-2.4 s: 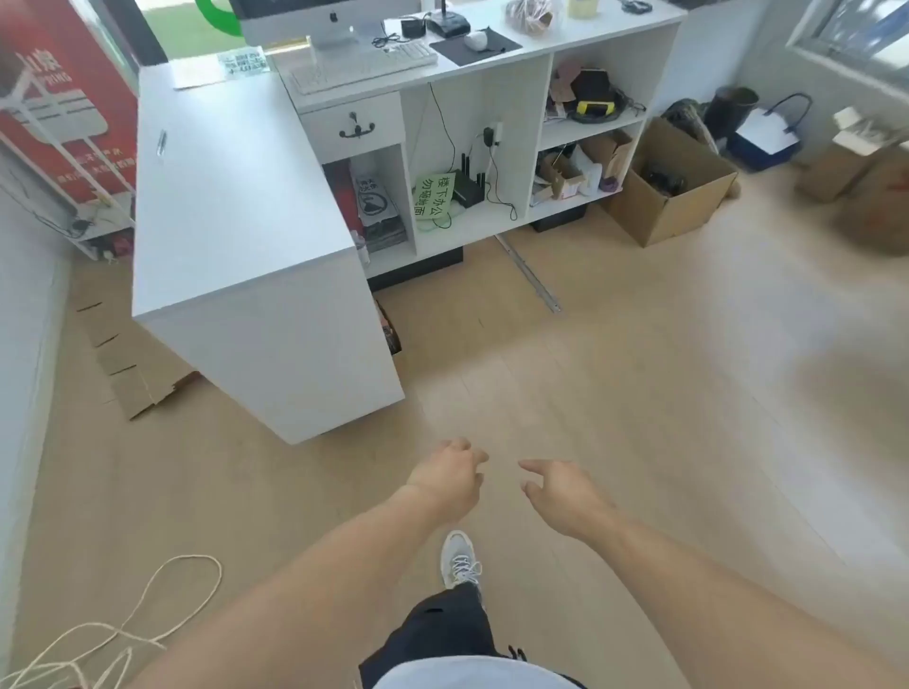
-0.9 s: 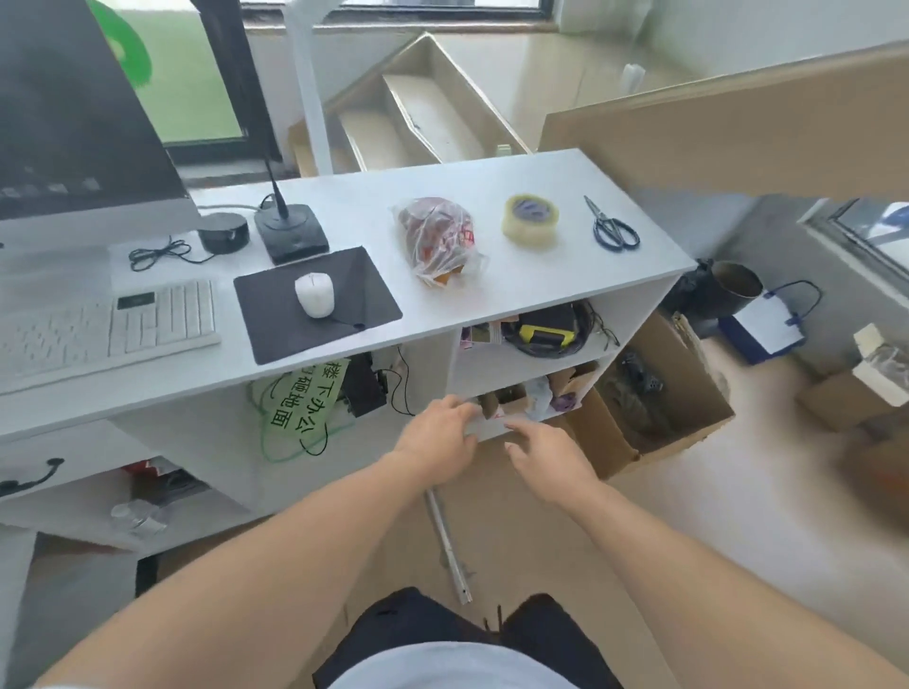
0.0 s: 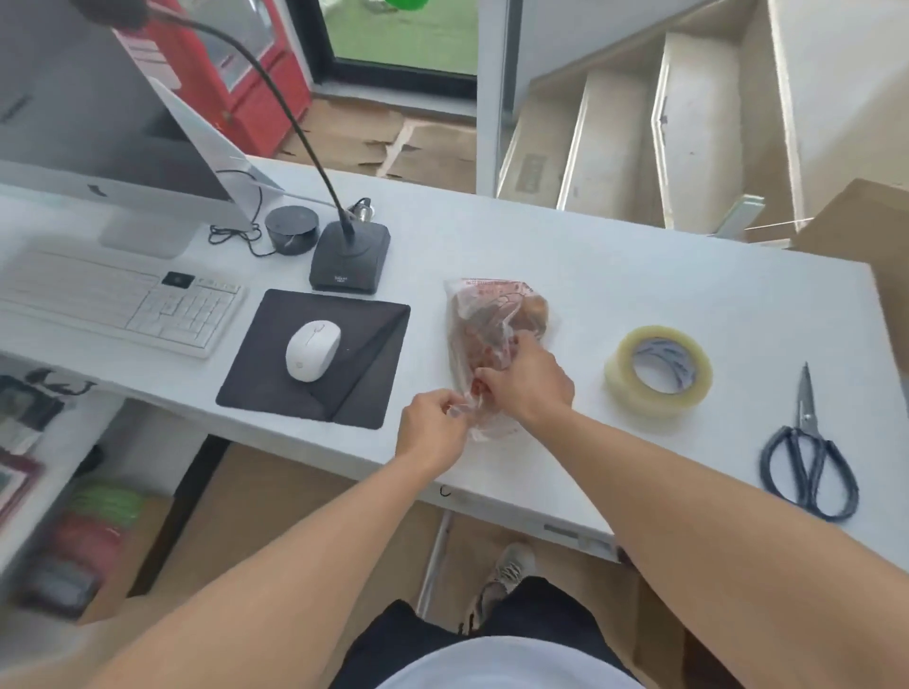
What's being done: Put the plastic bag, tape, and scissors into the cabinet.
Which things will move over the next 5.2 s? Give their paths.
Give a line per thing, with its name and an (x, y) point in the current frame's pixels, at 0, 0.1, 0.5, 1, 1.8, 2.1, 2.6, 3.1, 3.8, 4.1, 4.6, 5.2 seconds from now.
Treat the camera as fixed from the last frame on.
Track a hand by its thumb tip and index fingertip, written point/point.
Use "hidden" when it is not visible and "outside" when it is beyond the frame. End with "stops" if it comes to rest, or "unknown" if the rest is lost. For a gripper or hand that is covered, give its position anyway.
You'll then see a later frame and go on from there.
clear plastic bag with red print: (493, 330) (478, 339) (405, 463) outside (521, 486) (523, 499) stops
roll of clear packing tape: (660, 372) (660, 372) (660, 372) (660, 372) (660, 372) (660, 372) (660, 372) (654, 370) (578, 470) (547, 573) (553, 620) (583, 465)
left hand: (463, 410)/(467, 406) (464, 418)/(467, 417) (431, 540)/(431, 547) outside (493, 563)/(495, 509) (488, 576)/(492, 520) (537, 596)/(528, 541) (609, 474)/(591, 419) (623, 530)/(551, 442) (581, 654)/(513, 537) (561, 673)/(537, 587) (555, 524)/(551, 477)
right hand: (482, 369)/(508, 354) (482, 381)/(494, 369) (442, 488)/(448, 496) (460, 668)/(463, 674) (545, 465)/(554, 457) (533, 493)/(537, 470) (550, 574)/(545, 554) (684, 386)/(715, 385) (612, 456)/(605, 425) (572, 561)/(572, 513) (579, 615)/(590, 577) (600, 469)/(614, 457)

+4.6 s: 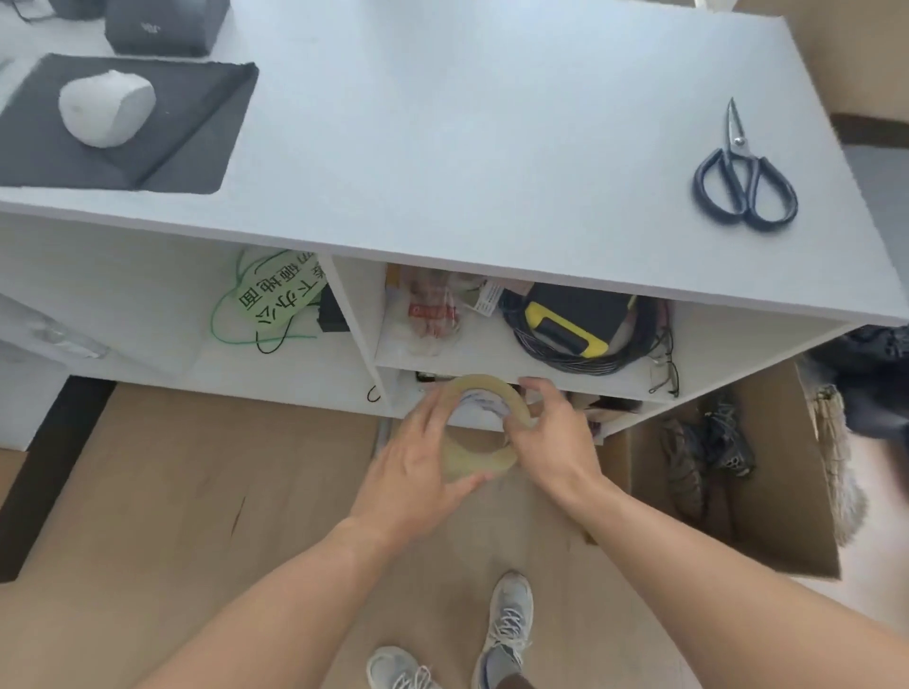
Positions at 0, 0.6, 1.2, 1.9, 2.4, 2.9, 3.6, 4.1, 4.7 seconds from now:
roll of clear packing tape: (480, 423) (511, 296) (484, 277) hidden hidden hidden hidden (489, 288) (489, 288)
dark blue-handled scissors: (743, 175) (743, 175) (743, 175) (743, 175) (738, 165) (671, 184) (503, 421) (539, 394) (573, 310)
left hand: (491, 468)/(456, 382) (485, 362)/(475, 309) (475, 364)/(472, 310) (523, 370)/(505, 266) (622, 234)/(601, 142) (610, 235)/(583, 142) (441, 485)/(436, 383) (484, 443)/(494, 378) (530, 385)/(534, 333)
right hand: (510, 413)/(520, 376) (529, 298)/(543, 286) (497, 291)/(510, 270) (583, 327)/(594, 267) (743, 199)/(756, 179) (673, 232)/(689, 211) (516, 450)/(525, 398) (548, 410)/(554, 379) (578, 325)/(589, 314)

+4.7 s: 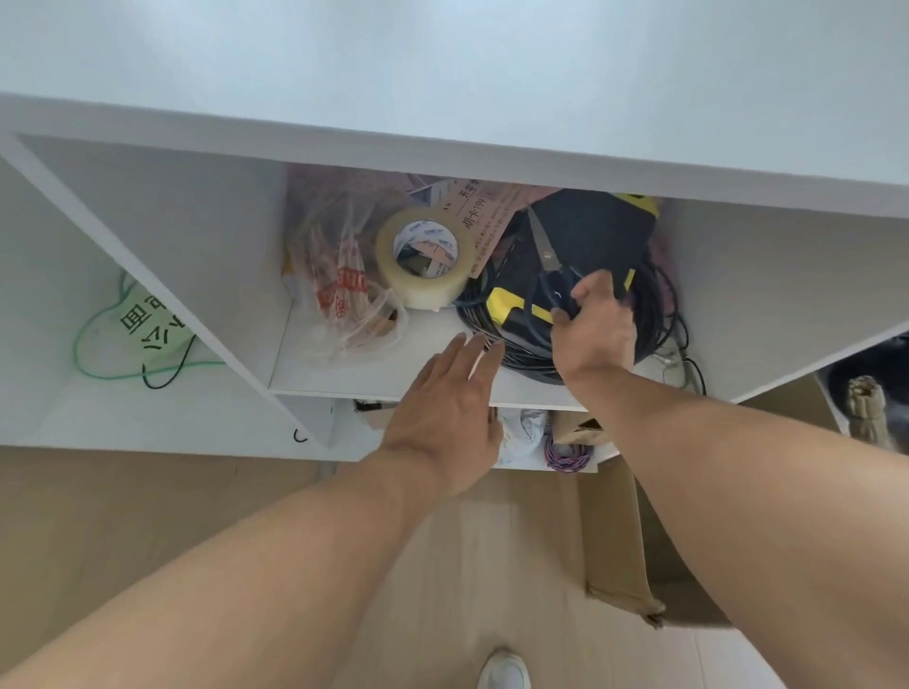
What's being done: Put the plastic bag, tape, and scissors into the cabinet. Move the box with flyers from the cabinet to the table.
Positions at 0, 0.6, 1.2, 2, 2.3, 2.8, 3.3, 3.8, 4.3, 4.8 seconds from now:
dark blue-handled scissors: (558, 277) (577, 262) (577, 262) hidden hidden hidden hidden hidden hidden hidden
left hand: (499, 406)/(499, 325) (479, 427)/(476, 347) outside unknown
right hand: (562, 313)/(576, 296) (524, 337)/(538, 306) outside/(220, 612) unknown

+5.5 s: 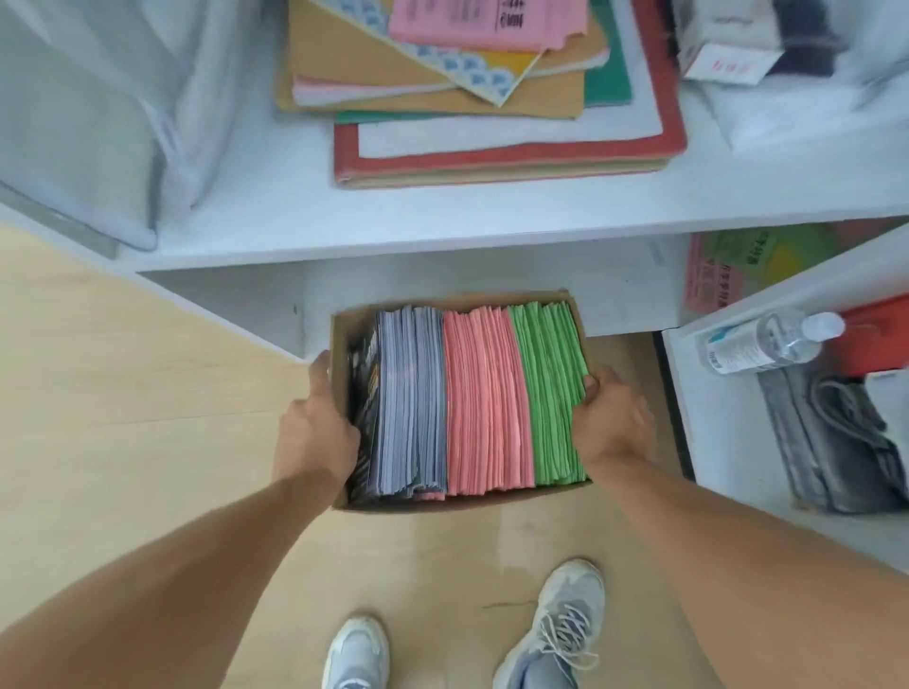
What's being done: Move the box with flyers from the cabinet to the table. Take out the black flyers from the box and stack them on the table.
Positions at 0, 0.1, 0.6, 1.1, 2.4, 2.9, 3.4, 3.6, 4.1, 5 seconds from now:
cardboard box of colored flyers: (466, 401) (476, 463) hidden hidden hidden hidden hidden hidden hidden hidden
left hand: (328, 426)/(322, 359) (319, 481)/(312, 392) unknown
right hand: (599, 383)/(589, 385) (632, 446)/(617, 440) unknown

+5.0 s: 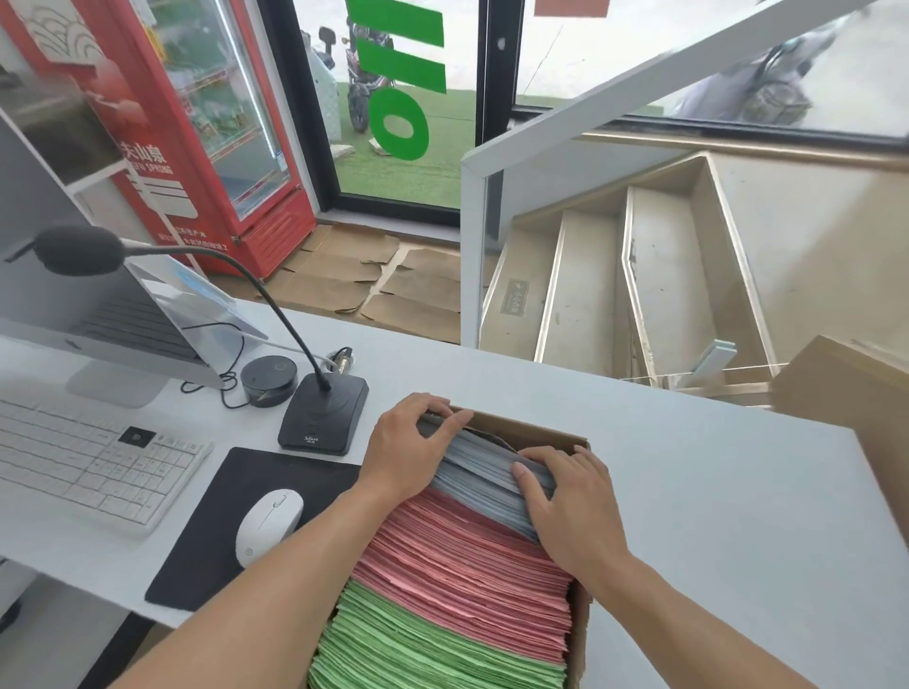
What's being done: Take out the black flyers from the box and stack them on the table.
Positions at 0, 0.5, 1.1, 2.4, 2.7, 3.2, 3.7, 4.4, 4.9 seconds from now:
stack of black flyers: hidden hidden (482, 429) (512, 480) (551, 533) (562, 400) (484, 403) (485, 421) (485, 410)
left hand: (467, 411)/(454, 417) (464, 423)/(451, 406) (460, 418)/(450, 401) (487, 393)/(488, 394) (580, 488)/(568, 449) (434, 351)/(451, 359) (410, 420)/(401, 396) (410, 422)/(411, 394) (416, 425)/(412, 396)
right hand: (522, 459)/(521, 448) (508, 455)/(510, 430) (513, 435)/(514, 441) (587, 513)/(566, 501) (627, 552)/(620, 539) (647, 431)/(628, 412) (527, 389)/(508, 391) (499, 457)/(503, 443) (511, 435)/(504, 418)

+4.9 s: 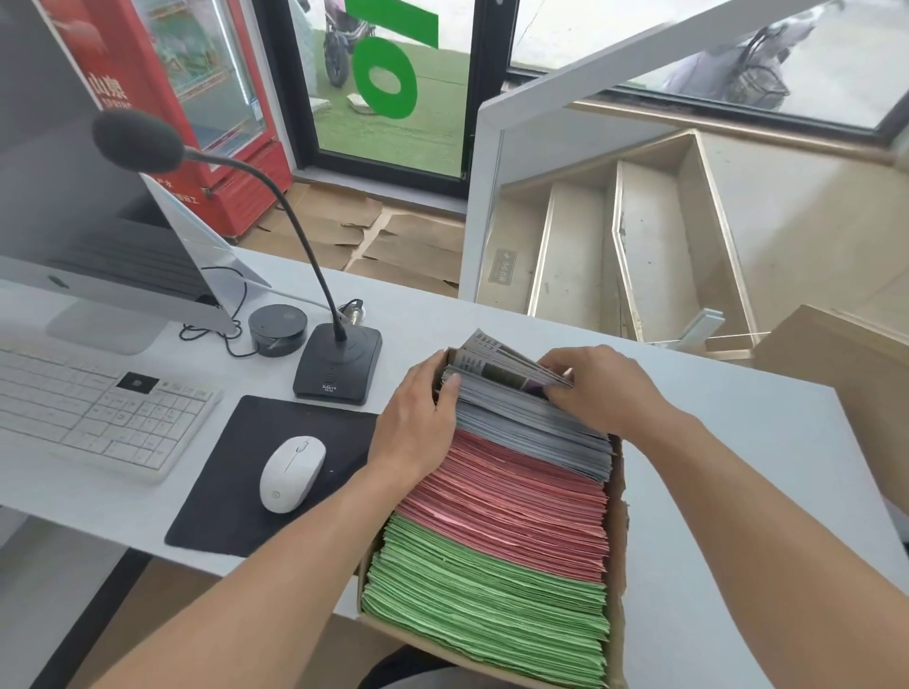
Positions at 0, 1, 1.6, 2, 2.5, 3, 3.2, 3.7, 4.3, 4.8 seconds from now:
stack of black flyers: (507, 365) (819, 458) (877, 560) (874, 568) (798, 509) (820, 446) (825, 436) (840, 420) (845, 419) outside
left hand: (454, 372)/(445, 345) (728, 429)/(718, 426) (815, 518)/(804, 489) (781, 528)/(790, 518) (729, 464)/(733, 454) (818, 494)/(787, 463) (822, 469)/(787, 445) (833, 435)/(806, 423) (843, 433)/(799, 419) (641, 338)/(634, 307)
right hand: (545, 384)/(536, 369) outside/(892, 399) (835, 543)/(840, 521) (818, 556)/(813, 530) (808, 547)/(803, 529) (847, 481)/(841, 472) (852, 469)/(850, 461) (844, 460)/(857, 451) (840, 454)/(865, 445) (627, 361)/(614, 353)

